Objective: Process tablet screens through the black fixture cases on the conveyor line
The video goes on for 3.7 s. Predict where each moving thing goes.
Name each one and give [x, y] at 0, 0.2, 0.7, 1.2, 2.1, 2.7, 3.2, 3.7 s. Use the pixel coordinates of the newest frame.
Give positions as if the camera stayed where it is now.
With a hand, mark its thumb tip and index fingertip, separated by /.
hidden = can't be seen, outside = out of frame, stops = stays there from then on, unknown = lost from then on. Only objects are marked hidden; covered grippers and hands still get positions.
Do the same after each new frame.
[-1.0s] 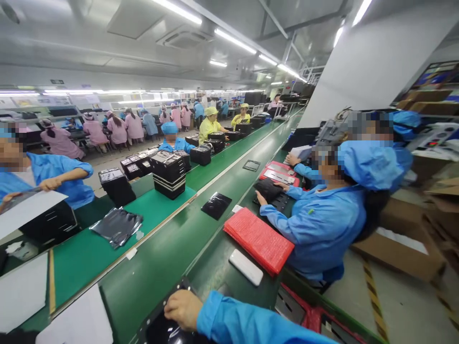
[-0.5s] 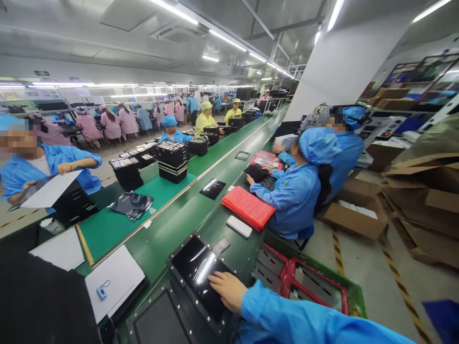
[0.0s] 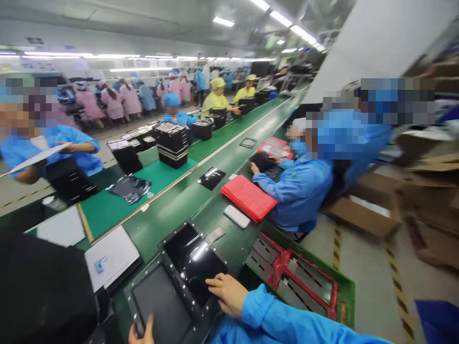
black fixture cover plate with studs: [159, 304] [168, 306] [205, 266] [199, 262] [190, 290] [197, 260] [197, 264] [197, 268]
left hand: [147, 316]/[137, 322] [156, 321]/[150, 323] [228, 284]/[213, 266] [186, 299]/[175, 282] [153, 318]/[153, 310] [221, 250]/[205, 242] unknown
right hand: [220, 304]/[206, 290] [209, 299]/[196, 283] [206, 243]/[202, 256] [223, 220]/[221, 223] [196, 282]/[195, 277] [217, 236]/[214, 230] [220, 232]/[215, 227] [217, 236]/[210, 235]

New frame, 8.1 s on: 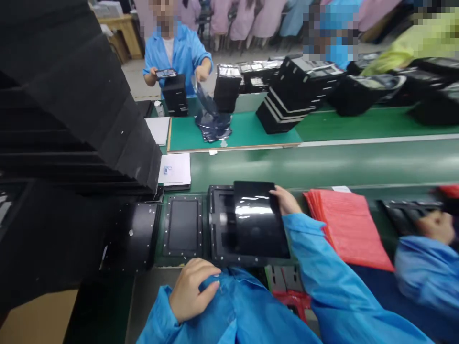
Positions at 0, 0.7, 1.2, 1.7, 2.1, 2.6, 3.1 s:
glossy black tablet screen: [260, 220] [232, 220] [232, 221] [231, 222] [232, 223] [228, 218] [230, 219]
left hand: [217, 281]/[222, 274] [187, 269]/[192, 258] [219, 223]/[208, 207] [219, 192]/[213, 185] [235, 266]/[238, 261] [214, 254]/[217, 238] [180, 226]/[172, 220]
right hand: [269, 191]/[271, 188] [243, 212]/[246, 205] [252, 233]/[253, 216] [244, 189]/[243, 185] [239, 194]/[232, 190] [229, 204]/[223, 199] [229, 242]/[226, 241]

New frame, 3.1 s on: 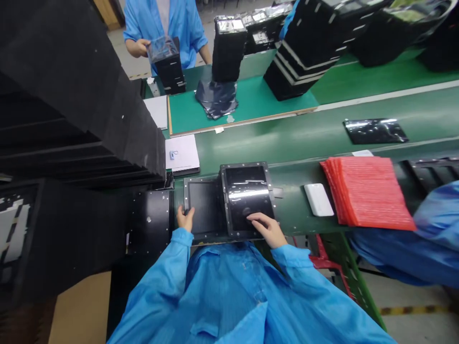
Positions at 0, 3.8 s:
black fixture cover plate with studs: [204, 206] [247, 190]
small flat gray scraper: [278, 193] [287, 189]
left hand: [196, 210]/[186, 205] [278, 206]/[269, 186]
right hand: [250, 220]/[246, 220] [297, 194]/[286, 186]

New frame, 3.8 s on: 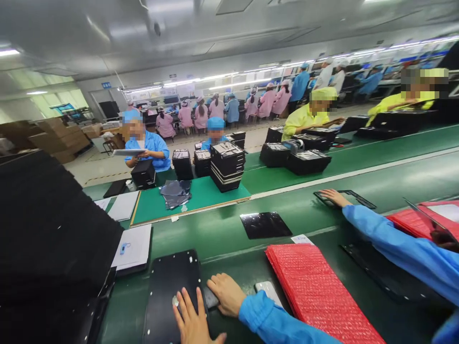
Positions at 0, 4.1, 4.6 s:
black fixture cover plate with studs: [174, 298] [124, 325] [124, 325]

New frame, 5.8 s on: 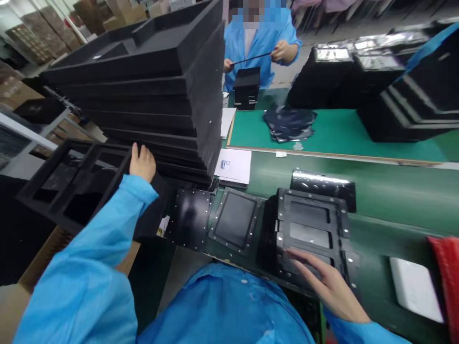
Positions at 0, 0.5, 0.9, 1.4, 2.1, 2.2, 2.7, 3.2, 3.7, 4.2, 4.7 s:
black fixture cover plate with studs: [235, 220] [235, 220] [235, 220] [235, 220] [235, 220] [235, 220] [235, 220] [235, 220] [235, 220] [237, 217] [251, 225]
glossy black tablet screen: [323, 187] [323, 187] [332, 179] [389, 235] [305, 238] [308, 236] [306, 235] [313, 243] [314, 244] [312, 236] [317, 238]
black foam tray: [79, 182] [140, 179] [123, 183] hidden hidden hidden hidden hidden hidden hidden hidden
left hand: [154, 165]/[156, 164] [194, 187]/[187, 188] [263, 286]/[257, 279] [242, 264]/[244, 261] [264, 269]/[261, 246] [287, 264]/[271, 234] [288, 198]/[281, 189] [308, 237]/[302, 219] [312, 295]/[317, 289] [233, 223]/[229, 212] [245, 223]/[237, 213]
right hand: [292, 260]/[282, 252] [400, 211]/[375, 209] [360, 185]/[367, 188] [429, 213]/[431, 208] [333, 256]/[335, 242] [341, 280]/[345, 266] [342, 217]/[336, 203] [335, 204]/[329, 198] [310, 211]/[297, 208] [312, 276]/[300, 253] [324, 296]/[307, 272]

